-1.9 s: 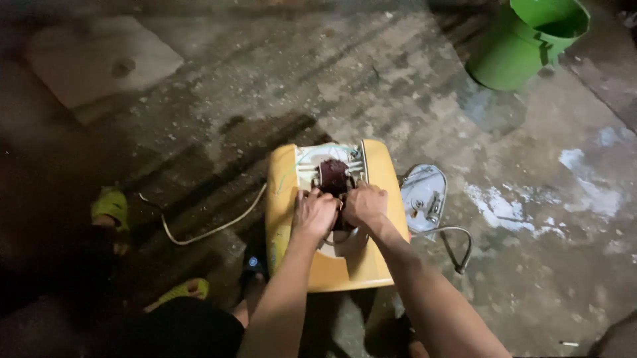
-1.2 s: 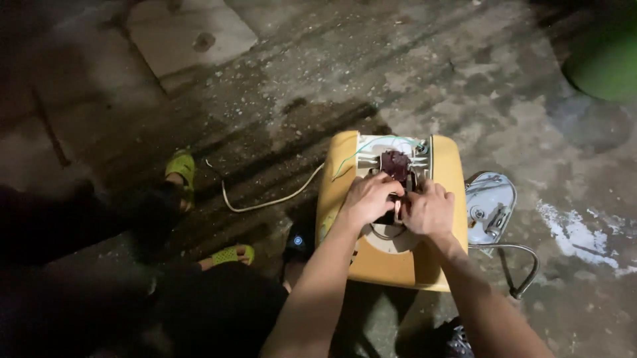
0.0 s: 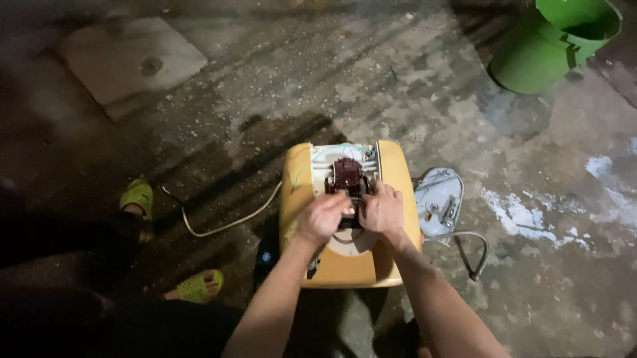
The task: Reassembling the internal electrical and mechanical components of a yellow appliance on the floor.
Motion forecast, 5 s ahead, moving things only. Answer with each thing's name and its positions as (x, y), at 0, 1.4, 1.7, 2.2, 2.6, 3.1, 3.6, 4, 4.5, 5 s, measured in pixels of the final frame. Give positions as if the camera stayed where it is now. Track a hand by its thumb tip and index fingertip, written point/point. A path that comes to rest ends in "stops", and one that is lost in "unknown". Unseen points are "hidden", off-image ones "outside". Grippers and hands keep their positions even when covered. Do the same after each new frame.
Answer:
left hand: (340, 206)/(349, 202) (351, 212)/(354, 189) (349, 209)/(356, 187) (347, 209)/(345, 205) (347, 206)/(349, 203) (348, 198)/(349, 197) (343, 200)/(343, 194) (343, 200)/(344, 207) (331, 194)/(335, 195) (337, 204)/(340, 199)

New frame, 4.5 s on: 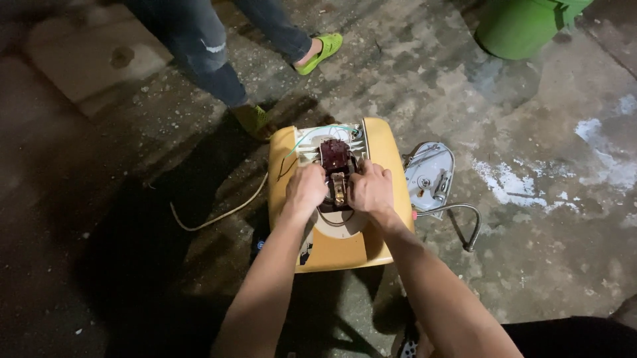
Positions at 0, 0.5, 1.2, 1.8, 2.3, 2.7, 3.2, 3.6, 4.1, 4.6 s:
brass-colored metal bracket: (338, 189) (336, 188) (336, 182) (330, 198) (322, 217) stops
left hand: (319, 180)/(324, 180) (326, 189)/(329, 184) (335, 192)/(324, 191) (331, 192)/(332, 193) (333, 191)/(335, 196) (334, 180)/(339, 186) (334, 191)/(337, 192) (336, 184)/(340, 189) (335, 182)/(337, 191) (336, 188)/(334, 191)
right hand: (349, 187)/(354, 184) (347, 186)/(352, 181) (347, 187)/(353, 183) (349, 189)/(354, 183) (349, 187)/(355, 182) (349, 176)/(356, 175) (347, 183)/(356, 182) (348, 184)/(356, 182) (336, 203)/(341, 206) (334, 204)/(341, 204)

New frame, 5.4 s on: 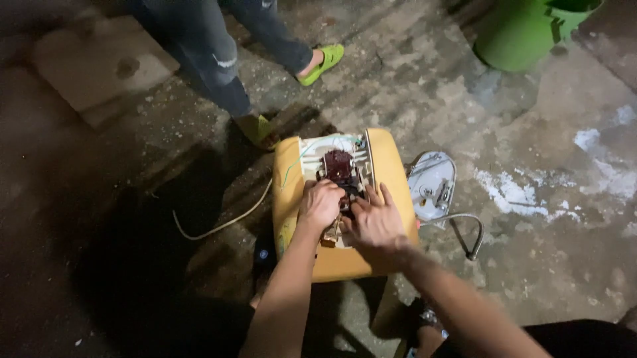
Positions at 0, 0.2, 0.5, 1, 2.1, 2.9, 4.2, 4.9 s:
left hand: (335, 199)/(339, 204) (336, 197)/(337, 204) (340, 199)/(339, 203) (340, 200)/(340, 202) (335, 200)/(334, 202) (332, 196)/(334, 196) (309, 178)/(312, 178) (321, 223)/(322, 229)
right hand: (347, 223)/(357, 216) (357, 215)/(359, 208) (350, 221)/(360, 210) (349, 221)/(356, 210) (349, 209)/(352, 205) (353, 195)/(352, 200) (357, 201)/(354, 204) (356, 202)/(355, 206)

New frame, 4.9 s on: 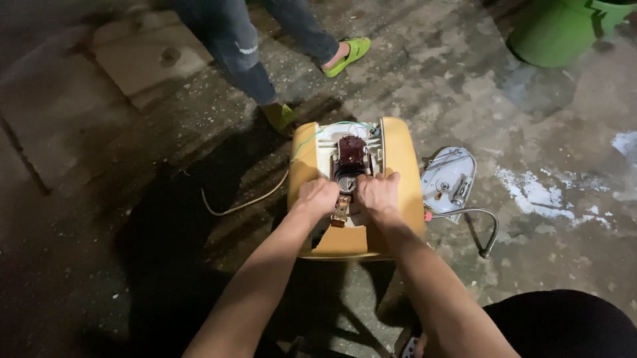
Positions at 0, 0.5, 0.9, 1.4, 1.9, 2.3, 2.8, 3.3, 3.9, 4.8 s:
brass-colored metal bracket: (340, 211) (340, 205) (342, 209) (347, 179) (352, 174) (353, 174) (351, 181) (353, 178) (350, 179) (346, 184)
left hand: (330, 198)/(330, 204) (349, 210)/(344, 188) (344, 203)/(346, 200) (338, 187)/(344, 176) (343, 174)/(350, 171) (345, 181)/(348, 183) (345, 183)/(348, 180) (347, 179)/(351, 177) (348, 178)/(347, 179) (342, 161)/(351, 161)

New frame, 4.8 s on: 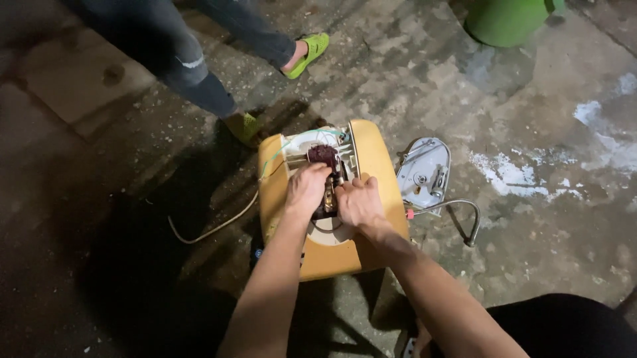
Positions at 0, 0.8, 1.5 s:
left hand: (322, 174)/(331, 173) (344, 159)/(344, 161) (343, 153)/(333, 143)

